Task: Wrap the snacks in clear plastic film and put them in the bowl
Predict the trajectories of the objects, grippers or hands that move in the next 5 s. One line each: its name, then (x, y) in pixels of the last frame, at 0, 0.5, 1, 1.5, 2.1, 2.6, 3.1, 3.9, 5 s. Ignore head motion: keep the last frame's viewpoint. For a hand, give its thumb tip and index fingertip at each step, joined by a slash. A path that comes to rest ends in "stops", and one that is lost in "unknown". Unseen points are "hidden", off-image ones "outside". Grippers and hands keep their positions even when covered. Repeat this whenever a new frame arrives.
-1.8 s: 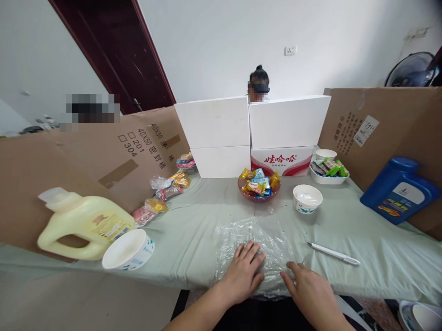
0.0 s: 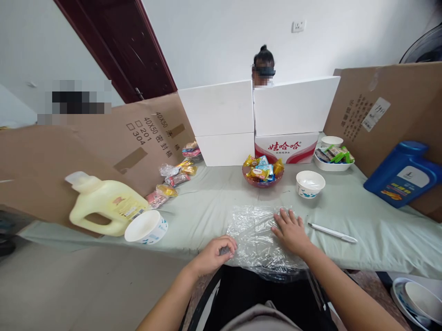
clear plastic film sheet: (258, 241) (259, 237) (256, 232) (254, 226) (260, 226) (260, 229) (257, 229) (253, 232) (260, 231)
left hand: (234, 254)/(234, 256) (236, 241)/(234, 243) (230, 230)/(229, 231) (226, 216)/(228, 215) (240, 216)/(241, 215) (271, 242)/(269, 218) (272, 245)/(269, 218) (232, 254)/(236, 239) (230, 222)/(231, 218)
right hand: (272, 227)/(274, 214) (283, 269)/(274, 262) (292, 240)/(289, 242) (282, 215)/(280, 216) (283, 218)/(282, 215) (287, 232)/(285, 219) (276, 227)/(271, 219) (270, 237)/(267, 219) (290, 226)/(293, 229)

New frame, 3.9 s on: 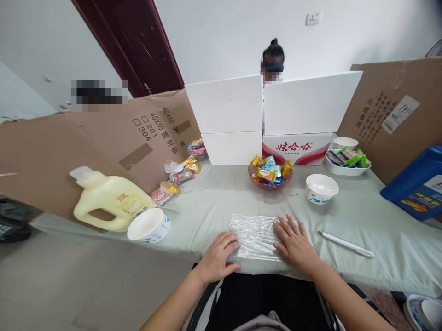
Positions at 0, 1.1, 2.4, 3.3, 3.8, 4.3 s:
clear plastic film sheet: (258, 237) (266, 236) (268, 236) (278, 250) (273, 242) (276, 250)
left hand: (235, 259)/(240, 244) (234, 225)/(235, 221) (249, 239)/(246, 221) (283, 276)/(289, 268) (271, 274)/(284, 257) (266, 277)/(275, 270)
right hand: (276, 244)/(273, 224) (298, 233)/(301, 236) (289, 265)/(290, 239) (300, 264)/(293, 266) (273, 227)/(271, 220) (272, 227)/(271, 221)

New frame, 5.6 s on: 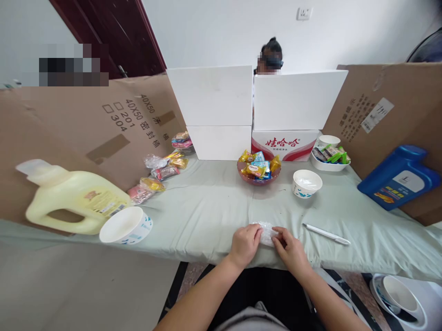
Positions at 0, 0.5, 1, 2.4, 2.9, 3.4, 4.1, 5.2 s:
clear plastic film sheet: (266, 234) (264, 232) (255, 232) hidden (302, 180) stops
yellow and red snack packet: (152, 185) (152, 185) (152, 185) (152, 185) (152, 185) (153, 180) (256, 224) (255, 231)
clear plastic film sheet: (150, 184) (150, 184) (150, 184) (150, 184) (150, 184) (151, 179) (258, 224) (258, 232)
left hand: (259, 230)/(261, 230) (254, 226)/(256, 220) (245, 226)/(246, 224) (243, 229)/(245, 229) (225, 206)/(225, 201) (168, 175)/(162, 173) (246, 233)/(252, 232) (254, 240)/(253, 218)
right hand: (274, 238)/(271, 230) (270, 229)/(270, 221) (255, 251)/(254, 227) unknown

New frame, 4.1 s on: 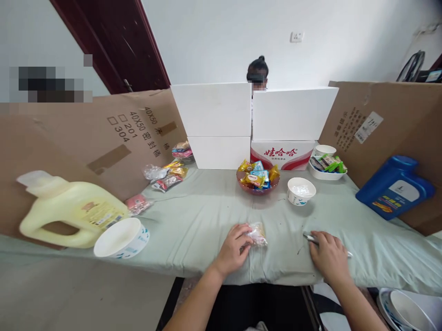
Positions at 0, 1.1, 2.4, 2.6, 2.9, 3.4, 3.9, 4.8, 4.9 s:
yellow and red snack packet: (256, 235) (254, 243) (256, 239) (255, 237) (256, 237) (264, 239) (258, 179) (252, 181) (252, 181)
clear plastic film sheet: (258, 235) (257, 245) (271, 238) (269, 239) (261, 236) (265, 246) (251, 246) (257, 245) (255, 243)
left hand: (245, 246)/(251, 245) (254, 253)/(252, 229) (239, 240)/(245, 224) (241, 235)/(240, 220) (240, 243)/(244, 246) (256, 252)/(265, 245) (259, 189)/(257, 179) (224, 272)/(232, 256) (219, 289)/(235, 272)
right hand: (311, 240)/(311, 234) (253, 259)/(262, 223) (271, 271)/(267, 273) (268, 269)/(263, 268) (274, 250)/(267, 242) (278, 233)/(273, 227) (280, 248)/(275, 242) (292, 275)/(287, 260) (296, 294)/(285, 268)

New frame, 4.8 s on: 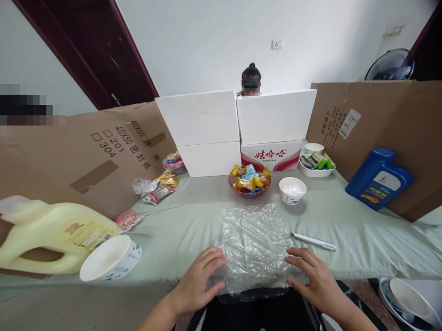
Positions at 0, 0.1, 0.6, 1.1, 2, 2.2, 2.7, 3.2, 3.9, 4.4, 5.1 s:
clear plastic film sheet: (253, 248) (252, 247) (251, 255) (247, 246) (244, 242) (243, 241) (246, 237) (243, 240) (255, 257) (257, 252) (256, 248)
left hand: (221, 280)/(228, 262) (217, 298)/(232, 278) (213, 280)/(216, 285) (211, 240)/(212, 249) (207, 238)/(213, 234) (209, 239)/(215, 230) (235, 236)/(238, 224) (224, 241)/(218, 226) (214, 272)/(222, 272) (222, 244)/(223, 236) (253, 265)/(250, 239)
right hand: (290, 275)/(283, 260) (295, 294)/(282, 268) (290, 293)/(293, 297) (285, 227)/(281, 233) (278, 234)/(273, 224) (273, 233)/(270, 224) (252, 235)/(247, 223) (262, 234)/(264, 216) (291, 275)/(284, 272) (291, 246)/(289, 239) (258, 264)/(261, 237)

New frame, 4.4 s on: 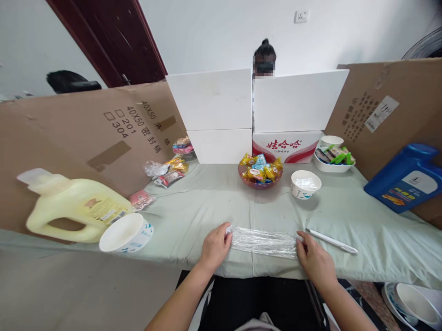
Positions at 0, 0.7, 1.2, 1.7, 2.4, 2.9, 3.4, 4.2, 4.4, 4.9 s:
clear plastic film sheet: (264, 243) (263, 238) (271, 249) (273, 262) (261, 232) (261, 234) (266, 233) (262, 231) (269, 245) (271, 240)
left hand: (229, 232)/(230, 224) (259, 255)/(257, 230) (245, 236)/(250, 222) (273, 261)/(272, 242) (254, 255)/(269, 239) (257, 258)/(266, 254) (263, 244)/(262, 242) (261, 270)/(264, 245) (261, 268)/(267, 267) (262, 231)/(264, 234)
right hand: (300, 241)/(298, 233) (264, 254)/(268, 229) (304, 274)/(294, 257) (302, 310)/(293, 316) (263, 218)/(263, 212) (262, 217)/(262, 213) (272, 211)/(273, 209) (272, 271)/(262, 240) (281, 278)/(265, 260) (276, 240)/(276, 228)

